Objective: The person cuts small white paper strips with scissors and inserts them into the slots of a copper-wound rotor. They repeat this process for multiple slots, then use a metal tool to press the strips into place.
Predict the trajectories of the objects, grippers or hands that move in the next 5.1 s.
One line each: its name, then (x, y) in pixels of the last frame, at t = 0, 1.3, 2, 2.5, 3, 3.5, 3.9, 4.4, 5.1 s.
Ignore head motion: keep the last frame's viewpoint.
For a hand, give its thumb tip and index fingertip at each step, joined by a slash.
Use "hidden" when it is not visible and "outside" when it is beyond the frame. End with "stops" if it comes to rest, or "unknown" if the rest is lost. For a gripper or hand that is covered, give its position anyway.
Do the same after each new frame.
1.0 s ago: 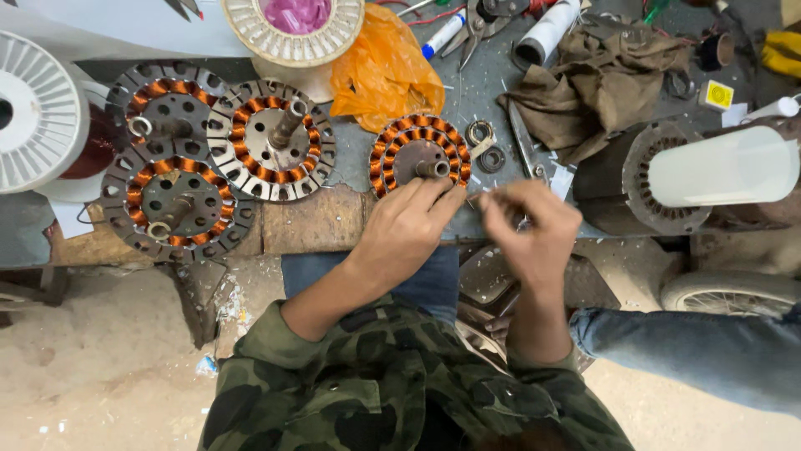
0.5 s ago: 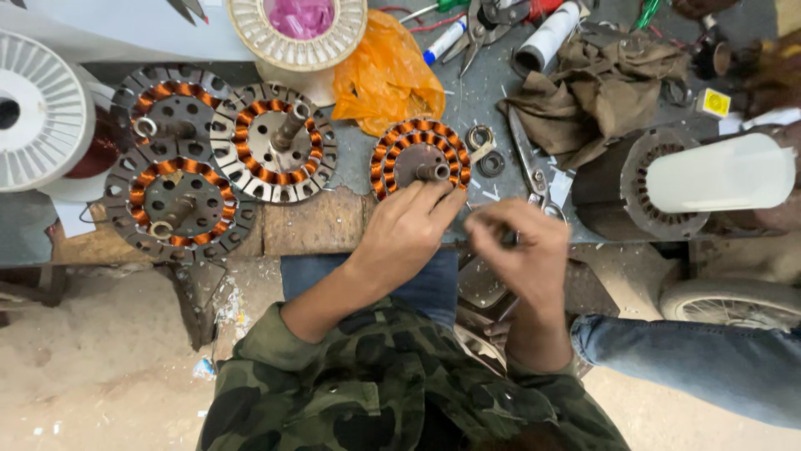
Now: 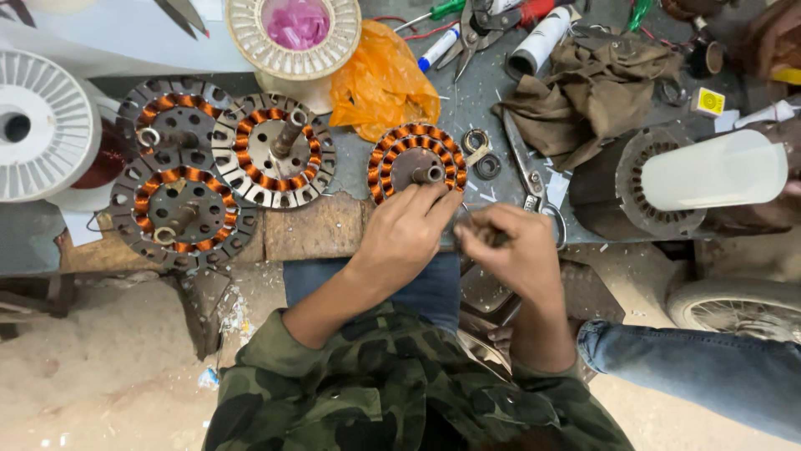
large steel scissors: (532, 183) (532, 240) (431, 284) (445, 292) (526, 175) (525, 169) stops
left hand: (438, 220)/(457, 191) (410, 210)/(408, 200) (408, 214)/(405, 202) (386, 220)/(389, 210) (421, 296)/(425, 289) (423, 299)/(423, 294) (430, 276)/(432, 266) (426, 286)/(431, 272) (425, 286)/(431, 267)
right hand: (469, 226)/(473, 213) (523, 292)/(545, 238) (452, 346)/(424, 284) (443, 340)/(445, 273) (515, 234)/(547, 173) (464, 307)/(442, 280) (446, 288)/(451, 275) (449, 288)/(454, 281) (455, 275)/(459, 266)

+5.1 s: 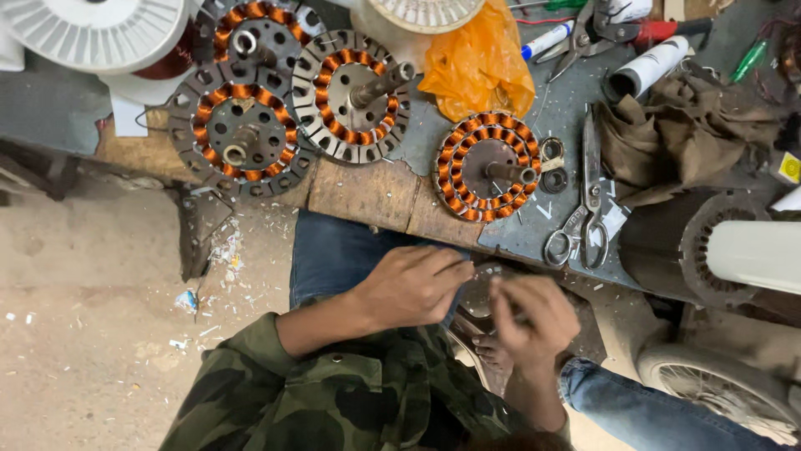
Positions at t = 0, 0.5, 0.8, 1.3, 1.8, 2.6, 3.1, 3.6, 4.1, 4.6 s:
left hand: (453, 282)/(466, 266) (461, 283)/(469, 269) (462, 281)/(471, 248) (428, 269)/(437, 249) (462, 240)/(474, 209) (460, 230)/(479, 215) (458, 226)/(479, 212) (462, 229)/(479, 215) (460, 231)/(473, 213) (418, 235)/(422, 222)
right hand: (487, 280)/(494, 273) (497, 286)/(507, 277) (536, 276)/(545, 270) (596, 180)/(614, 160) (482, 247)/(505, 226) (474, 234)/(489, 229) (475, 229)/(495, 223) (477, 233)/(489, 229) (491, 231)/(502, 226) (540, 0)/outside

